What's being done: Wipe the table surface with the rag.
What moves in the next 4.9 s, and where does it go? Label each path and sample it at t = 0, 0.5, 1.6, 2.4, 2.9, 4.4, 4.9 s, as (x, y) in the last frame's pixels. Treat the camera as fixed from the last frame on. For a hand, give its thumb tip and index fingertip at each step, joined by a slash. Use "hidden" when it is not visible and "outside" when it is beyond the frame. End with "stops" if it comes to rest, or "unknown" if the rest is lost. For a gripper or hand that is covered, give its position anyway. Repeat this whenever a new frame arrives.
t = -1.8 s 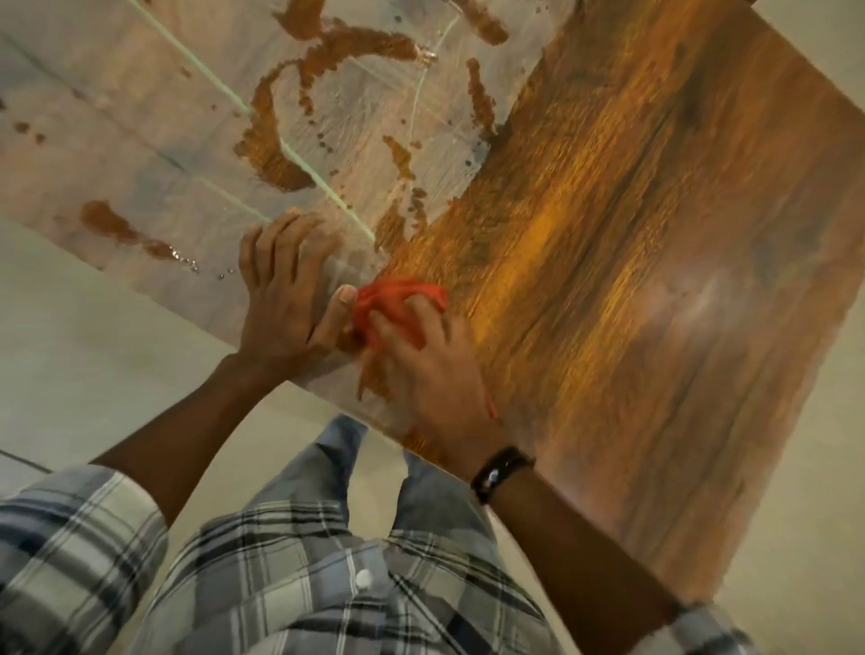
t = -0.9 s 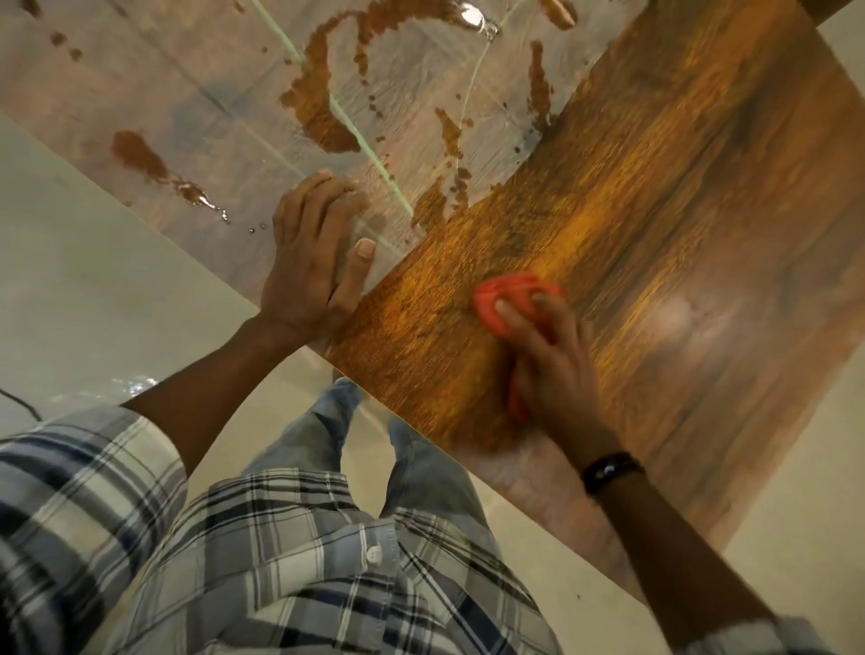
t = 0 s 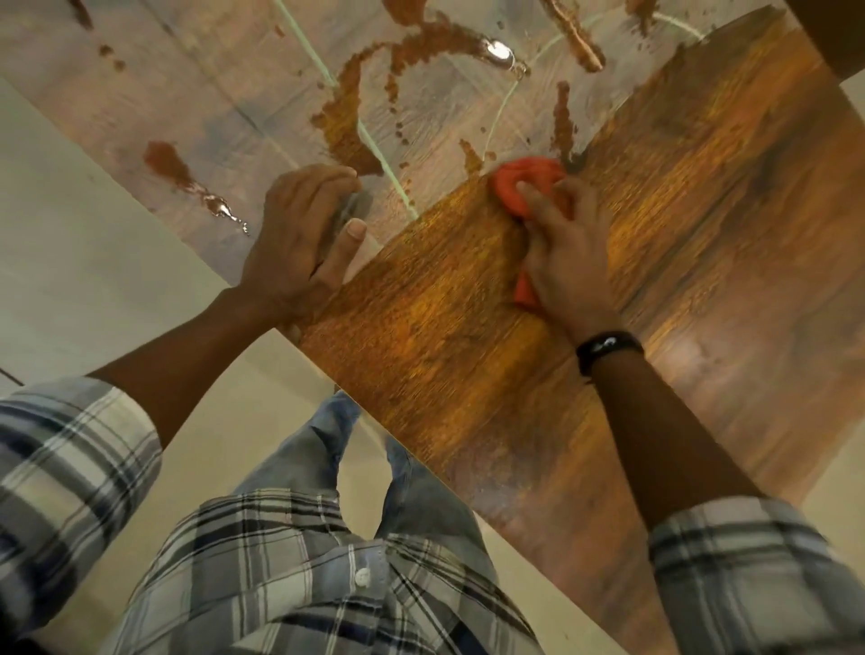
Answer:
red rag: (530, 192) (413, 325) (664, 59) (616, 64) (743, 15) (791, 12) outside
left hand: (356, 211)/(353, 186) (366, 213)/(356, 185) (375, 217)/(357, 187) (408, 171)/(386, 154) (532, 51)/(511, 11) (529, 49)/(503, 18) (527, 49)/(504, 11)
right hand: (532, 222)/(520, 184) (425, 361)/(398, 330) (657, 83)/(656, 51) (611, 93)/(608, 47) (743, 41)/(737, 6) (774, 26)/outside outside

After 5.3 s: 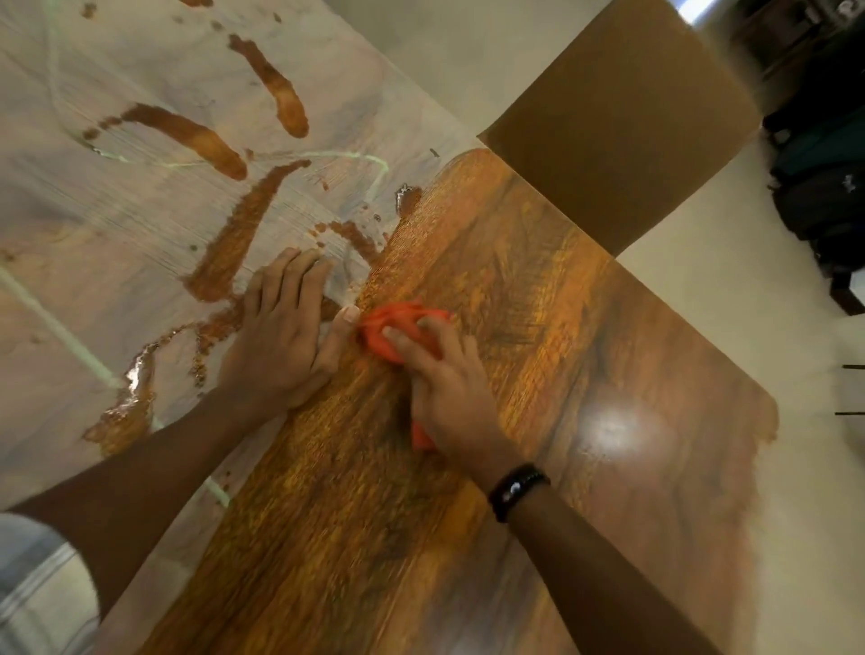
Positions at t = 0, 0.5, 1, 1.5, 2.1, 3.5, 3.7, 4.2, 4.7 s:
red rag: (406, 335) (395, 284) (427, 248) (136, 545) outside (279, 302) outside (251, 308) (70, 554)
left hand: (348, 309)/(325, 267) (353, 307)/(325, 266) (151, 429)/(154, 373) (89, 473)/(95, 384) (77, 467)/(93, 384) outside outside outside outside
right hand: (412, 360)/(389, 324) (393, 315)/(375, 273) (428, 271)/(424, 236) (123, 610)/(111, 551) outside (275, 331)/(272, 288) outside (256, 332)/(244, 295) (93, 609)/(55, 561)

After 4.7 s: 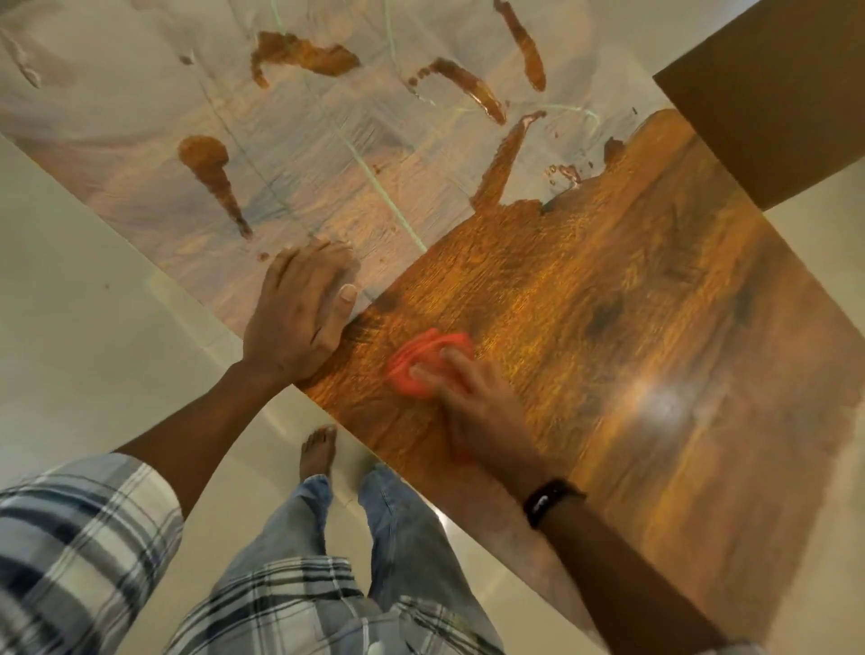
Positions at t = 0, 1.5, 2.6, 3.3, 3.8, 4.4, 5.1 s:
red rag: (428, 363) (509, 238) (670, 92) (628, 73) (638, 128) (670, 175) (448, 275)
left hand: (346, 285)/(348, 254) (486, 141)/(467, 128) (479, 143)/(470, 131) (480, 142)/(471, 129) (482, 145)/(470, 132) (486, 147)/(484, 137) (456, 166)/(452, 153)
right hand: (443, 396)/(421, 366) (515, 270)/(494, 239) (676, 108)/(671, 86) (622, 91)/(617, 66) (642, 152)/(637, 120) (667, 200)/(667, 168) (457, 316)/(436, 273)

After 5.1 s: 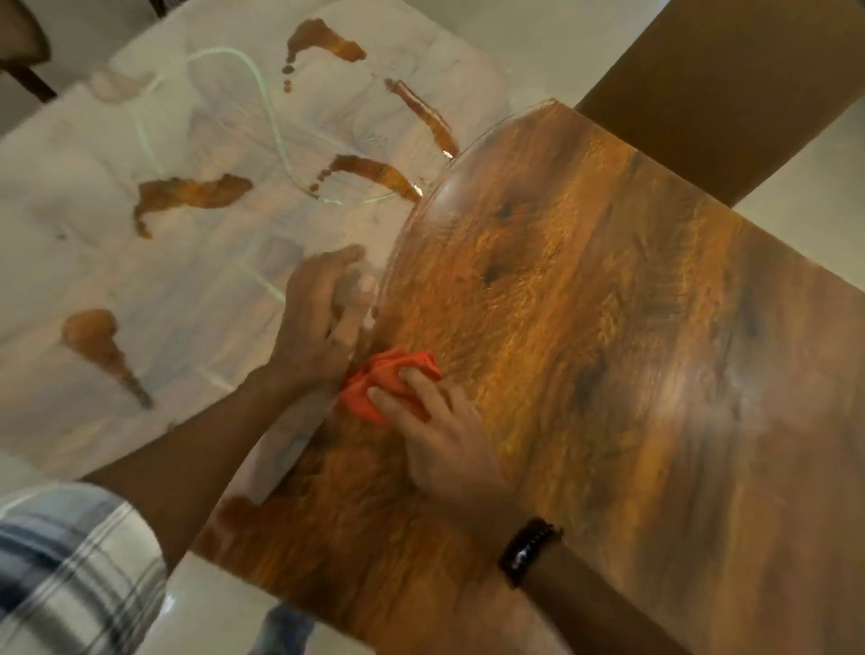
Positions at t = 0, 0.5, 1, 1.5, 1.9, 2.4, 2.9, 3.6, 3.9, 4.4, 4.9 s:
red rag: (391, 386) (279, 406) (406, 299) (306, 423) (200, 512) (397, 223) (321, 317) (405, 207) (513, 83) (410, 156) (566, 100)
left hand: (364, 275)/(365, 254) (171, 404)/(171, 364) (157, 399)/(171, 364) (159, 404)/(175, 367) (155, 405)/(174, 364) (163, 402)/(175, 362) (165, 402)/(174, 362) (291, 183)/(284, 177) (317, 195)/(302, 182) stops
right hand: (411, 431)/(377, 387) (266, 459)/(265, 404) (411, 334)/(397, 295) (328, 454)/(288, 426) (223, 552)/(176, 523) (400, 249)/(386, 214) (346, 347)/(305, 322) (428, 232)/(397, 200) (522, 100)/(512, 82) (435, 179)/(405, 155) (568, 116)/(562, 99)

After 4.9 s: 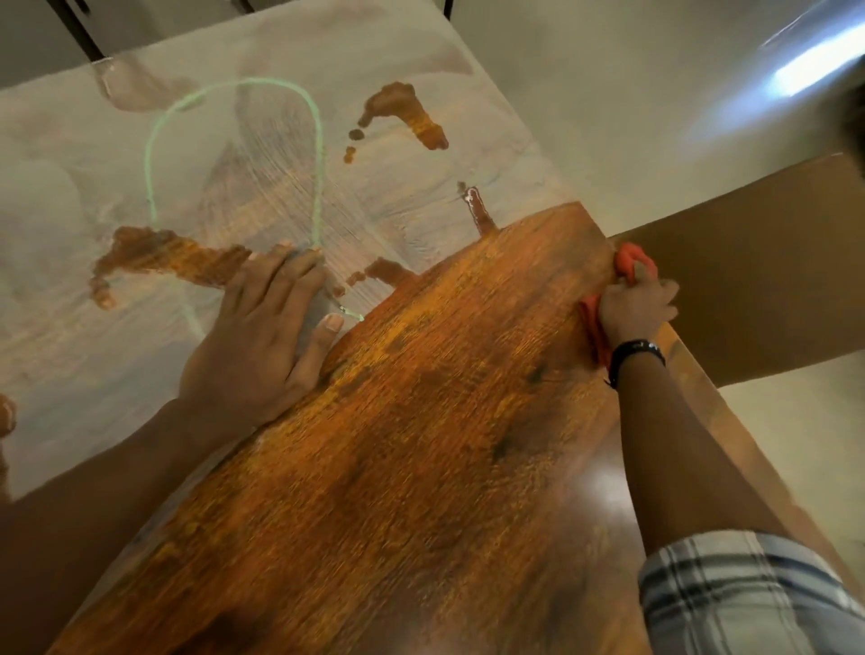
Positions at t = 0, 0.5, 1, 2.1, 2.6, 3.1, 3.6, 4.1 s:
red rag: (631, 269) (375, 311) (510, 184) (349, 343) (397, 261) (360, 294) (172, 450) outside
left hand: (330, 317)/(319, 273) (331, 314)/(318, 269) (331, 314)/(320, 270) (328, 311)/(311, 249) (294, 303)/(290, 251) outside outside outside
right hand: (628, 288)/(626, 263) (382, 349)/(353, 305) (501, 201)/(499, 171) (340, 389)/(320, 339) (385, 291)/(388, 248) (342, 324)/(347, 277) (187, 504)/(161, 442) outside

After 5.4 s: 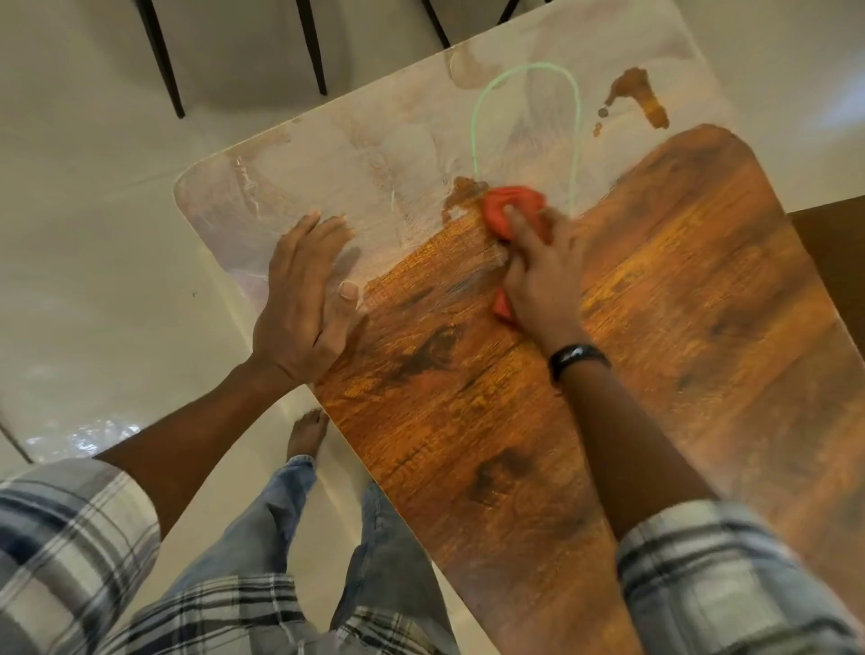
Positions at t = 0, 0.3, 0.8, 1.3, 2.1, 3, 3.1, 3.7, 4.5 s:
red rag: (515, 217) (472, 234) (561, 228) (316, 357) (430, 266) (600, 152) (619, 136) (722, 89) (700, 37)
left hand: (352, 273)/(347, 233) (355, 271)/(348, 233) (353, 273)/(345, 232) (284, 201)/(283, 184) (292, 206)/(291, 187) (347, 222)/(306, 193) (387, 207)/(342, 186) (534, 151)/(506, 123) (527, 156)/(503, 121)
right hand: (519, 252)/(510, 207) (471, 274)/(462, 227) (558, 251)/(556, 214) (337, 402)/(300, 361) (440, 299)/(417, 262) (602, 177)/(594, 140) (615, 157)/(614, 122) (722, 108)/(715, 84) (696, 51)/(691, 33)

